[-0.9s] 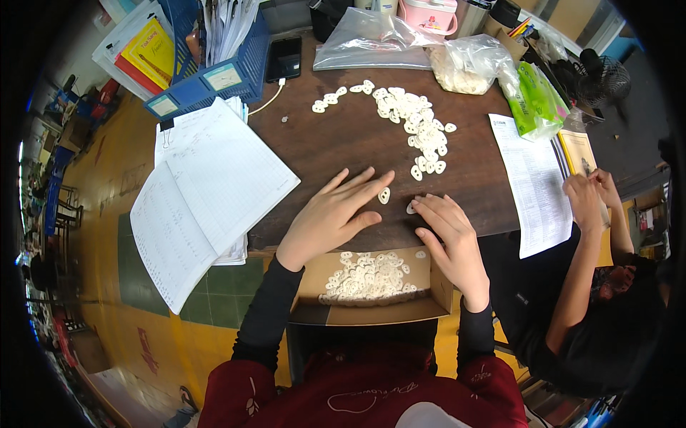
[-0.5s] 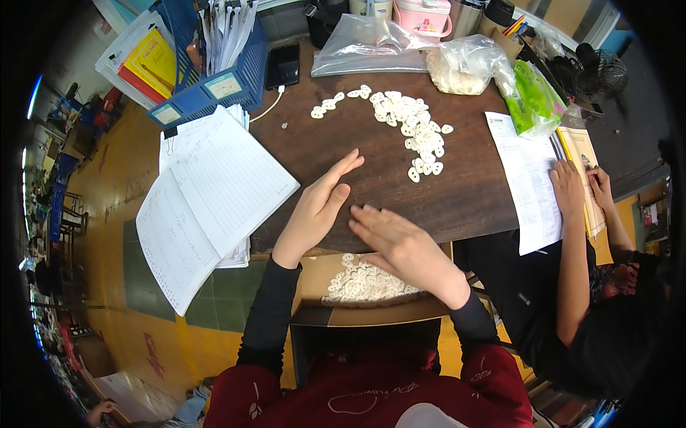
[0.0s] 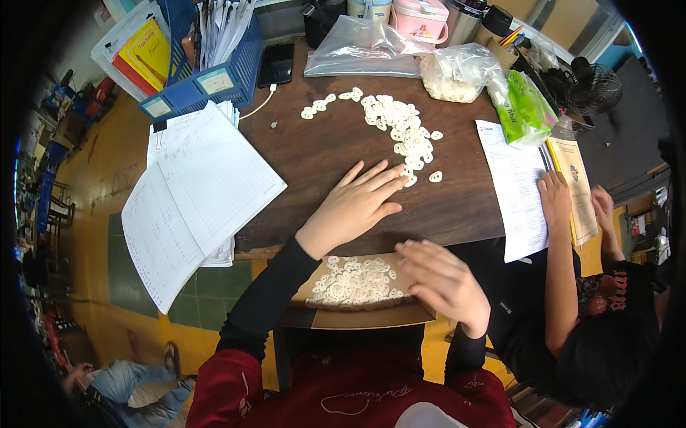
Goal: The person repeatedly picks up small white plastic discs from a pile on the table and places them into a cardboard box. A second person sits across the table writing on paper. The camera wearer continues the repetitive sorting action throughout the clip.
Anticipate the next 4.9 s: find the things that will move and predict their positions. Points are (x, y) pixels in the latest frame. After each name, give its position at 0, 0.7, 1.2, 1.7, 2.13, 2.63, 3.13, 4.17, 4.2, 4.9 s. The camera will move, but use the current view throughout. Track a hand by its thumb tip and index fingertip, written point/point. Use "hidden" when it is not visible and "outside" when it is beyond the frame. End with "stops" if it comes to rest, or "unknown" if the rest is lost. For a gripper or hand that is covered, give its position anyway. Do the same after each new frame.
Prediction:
white plastic disc: (409, 181) (379, 217) hidden hidden hidden hidden hidden hidden hidden hidden
white plastic disc: (406, 171) (379, 196) hidden hidden hidden hidden hidden hidden hidden hidden
white plastic disc: (407, 190) (396, 213) hidden hidden hidden hidden hidden hidden hidden hidden
white plastic disc: hidden hidden hidden (408, 162) (414, 164) (379, 200) (361, 179) hidden hidden hidden
white plastic disc: hidden hidden hidden (418, 165) (416, 174) (392, 196) (367, 218) hidden hidden hidden
white plastic disc: hidden hidden hidden hidden (408, 153) (397, 171) (397, 171) hidden hidden hidden
left hand: (397, 210)/(406, 178) (371, 218)/(380, 190) (401, 209)/(414, 173) (368, 173)/(377, 147) (407, 204)/(415, 173) (369, 227)/(380, 198) (363, 213)/(372, 187) (392, 195)/(399, 161) (395, 196)/(401, 164) (384, 175)/(391, 152)
right hand: (405, 292)/(398, 264) (386, 241)/(382, 210) (382, 306)/(368, 282) (364, 239)/(356, 203) (395, 302)/(380, 271) (394, 223)/(391, 195) (376, 253)/(366, 219) (374, 312)/(358, 286) (376, 323)/(360, 298) (353, 291)/(340, 252)

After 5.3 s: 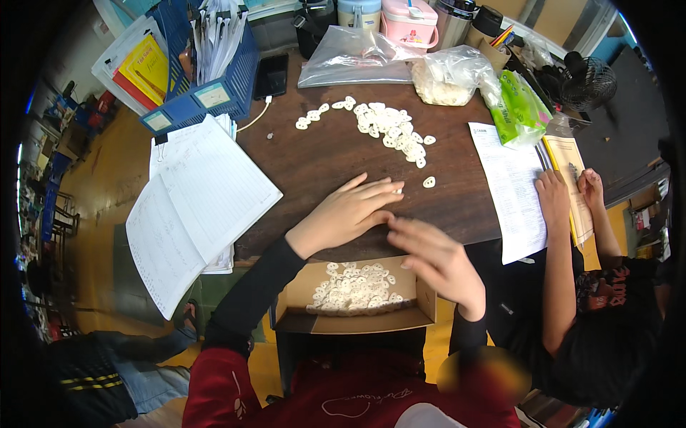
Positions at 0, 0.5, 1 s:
left hand: (389, 219)/(401, 192) (376, 186)/(382, 159) (404, 180)/(407, 151)
right hand: (403, 264)/(392, 236) (359, 295)/(345, 264) (414, 200)/(413, 174)

